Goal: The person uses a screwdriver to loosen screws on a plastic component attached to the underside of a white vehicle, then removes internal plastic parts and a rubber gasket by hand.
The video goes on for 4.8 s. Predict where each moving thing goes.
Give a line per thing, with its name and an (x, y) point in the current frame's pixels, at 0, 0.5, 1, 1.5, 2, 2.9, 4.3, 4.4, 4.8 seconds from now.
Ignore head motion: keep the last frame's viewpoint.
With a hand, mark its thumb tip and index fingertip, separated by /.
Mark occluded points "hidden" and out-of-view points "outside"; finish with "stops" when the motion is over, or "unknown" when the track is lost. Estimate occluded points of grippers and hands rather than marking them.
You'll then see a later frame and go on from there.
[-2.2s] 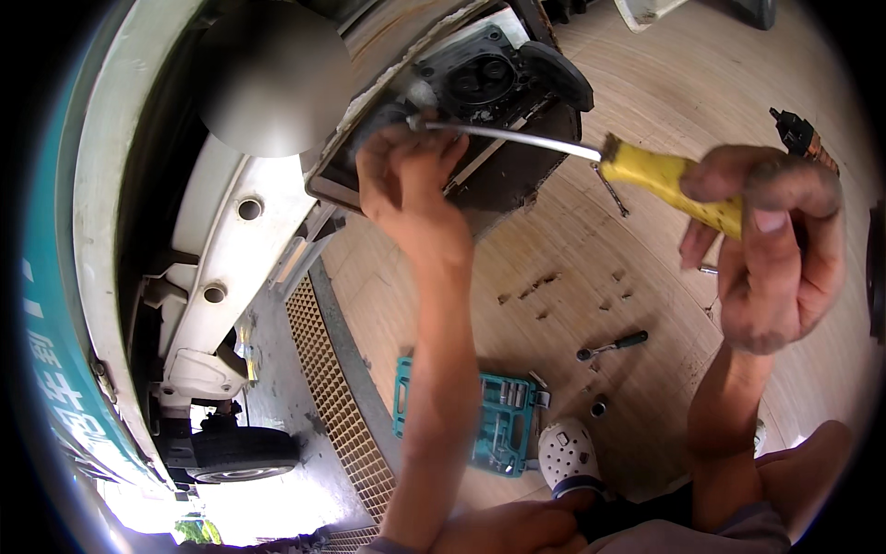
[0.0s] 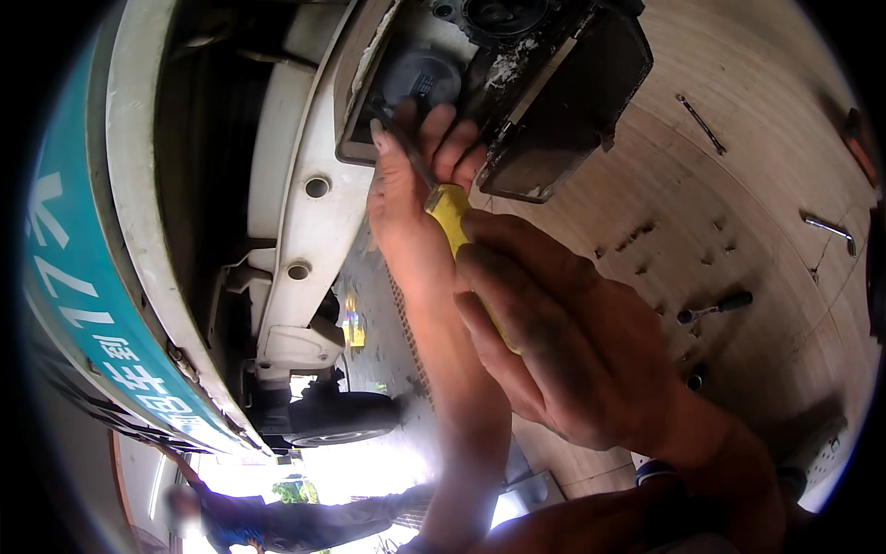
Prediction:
yellow-handled screwdriver: (447, 205) (444, 191) (455, 173) (445, 156) (429, 175) (402, 182) (423, 180) (414, 182) (413, 187)
left hand: (372, 137)/(413, 110) (378, 132)/(407, 97) (401, 117)/(422, 95) (397, 105)/(415, 85) (401, 114)/(429, 82) (505, 89)/(429, 95) (489, 94)/(415, 100) stops
right hand: (479, 309)/(478, 255) (472, 272)/(477, 183) (552, 241)/(508, 168) (532, 222)/(467, 143) (505, 226)/(492, 158) (480, 232)/(420, 183) (498, 261)/(470, 208) (489, 271)/(467, 211) (494, 259)/(454, 210)

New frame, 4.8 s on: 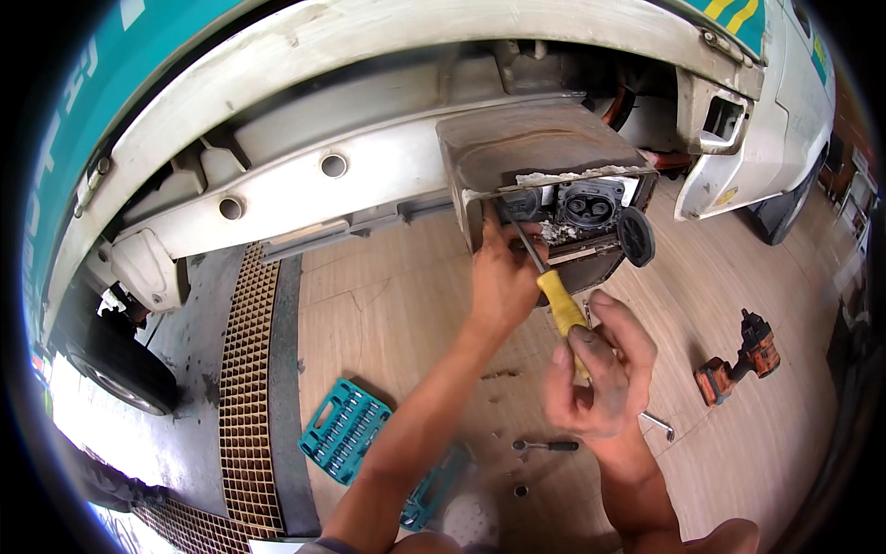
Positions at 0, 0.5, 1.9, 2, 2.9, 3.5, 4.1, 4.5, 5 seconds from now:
yellow-handled screwdriver: (551, 284) (555, 284) (570, 282) (575, 283) (561, 282) (564, 279) (564, 278) (573, 276) (560, 280)
left hand: (537, 245)/(480, 197) (542, 242)/(486, 194) (559, 237)/(538, 212) (556, 238)/(533, 212) (540, 236)/(486, 187) (541, 233)/(483, 184) (544, 228)/(483, 186) (545, 231)/(486, 189) (547, 231)/(500, 196)
right hand: (565, 341)/(579, 312) (584, 339)/(587, 311) (600, 338)/(619, 306) (605, 334)/(625, 302) (576, 341)/(590, 315) (574, 331)/(600, 301) (584, 328)/(595, 297) (599, 319)/(614, 296) (584, 340)/(600, 316)

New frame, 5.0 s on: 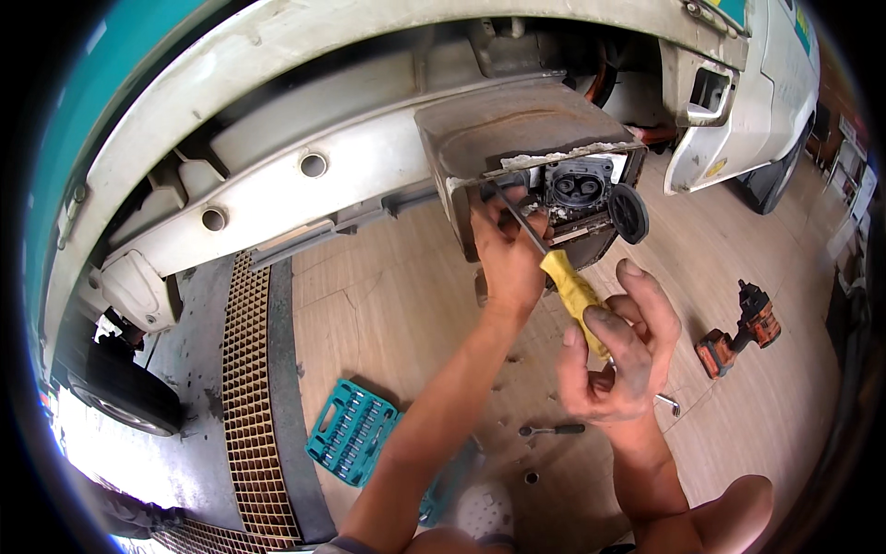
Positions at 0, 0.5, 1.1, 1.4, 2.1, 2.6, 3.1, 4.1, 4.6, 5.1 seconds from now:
yellow-handled screwdriver: (556, 263) (567, 257) (576, 260) (586, 269) (558, 327) (629, 391) (670, 441) (761, 464) (767, 467) (769, 473)
left hand: (538, 213)/(487, 181) (535, 207)/(487, 179) (536, 210)/(479, 171) (531, 210)/(487, 176) (494, 219)/(494, 198) (471, 298)/(472, 283) (606, 416)/(620, 405) (757, 470)/(754, 466) (764, 476)/(767, 470) (766, 478)/(770, 469)
right hand: (586, 323)/(600, 298) (594, 307)/(614, 275) (605, 313)/(613, 307) (607, 323)/(618, 314) (580, 393)/(583, 390) (648, 391)/(660, 383) (699, 432)/(691, 435) (752, 529)/(761, 525) unknown

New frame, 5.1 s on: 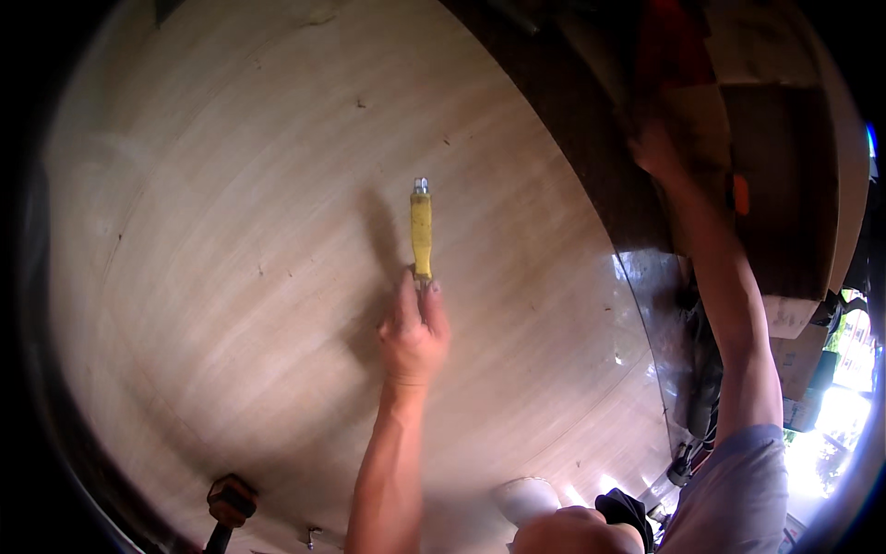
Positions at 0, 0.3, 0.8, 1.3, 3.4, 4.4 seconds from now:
yellow-handled screwdriver: (422, 266) (413, 279) (393, 286) (390, 282) (362, 546) outside
left hand: (432, 284)/(412, 265) (420, 297)/(403, 280) (415, 302)/(393, 284) (414, 297)/(393, 286) outside outside
right hand: (627, 125)/(631, 91) (577, 75)/(587, 74) (550, 26)/(583, 23) (500, 49)/(508, 40) (479, 266)/(460, 252) (502, 403)/(507, 385)

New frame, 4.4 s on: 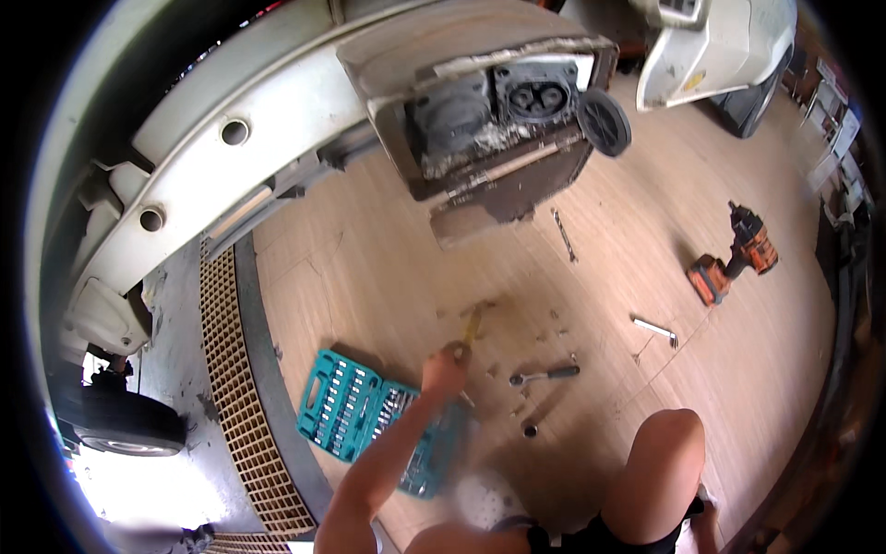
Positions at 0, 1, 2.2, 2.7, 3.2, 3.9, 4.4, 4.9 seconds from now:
gray plastic charging socket with closed cap: (451, 115) (451, 115) (451, 115) (451, 115) (451, 115) (451, 115) (449, 104) (498, 113)
left hand: (465, 352)/(461, 347) (525, 386)/(524, 370) (380, 120)/(418, 111) (362, 67)/(395, 92) (353, 68)/(400, 94) (349, 103)/(399, 119) (386, 175)/(409, 183) (412, 205)/(419, 218)
right hand: (687, 481)/(689, 482) (684, 337)/(679, 338) (781, 332)/(775, 336) (560, 42)/(521, 78) (563, 28)/(523, 50) (504, 154)/(529, 91) (441, 126)/(486, 75) (478, 141)/(518, 81)

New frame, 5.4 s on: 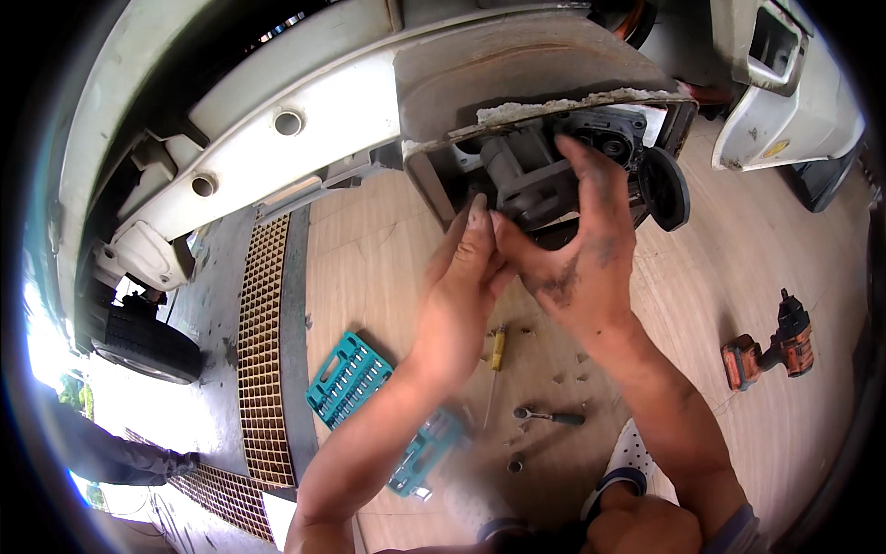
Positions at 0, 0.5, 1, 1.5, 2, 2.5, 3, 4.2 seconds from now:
gray plastic charging socket with closed cap: (530, 180) (516, 189) (515, 194) (517, 199) (532, 199) (541, 200) (547, 197) (543, 169)
left hand: (477, 210)/(501, 194) (474, 210)/(497, 211) (483, 230)/(486, 220) (490, 252)/(484, 224) (533, 273)/(480, 202) (535, 280)/(488, 209) (538, 279)/(502, 230) (525, 282)/(513, 240)
right hand: (509, 216)/(568, 136) (521, 233)/(571, 151) (532, 238)/(564, 161) (524, 219)/(547, 186) (550, 200)/(561, 161) (560, 200)/(568, 169) (587, 186)/(584, 153) (522, 195)/(590, 139)

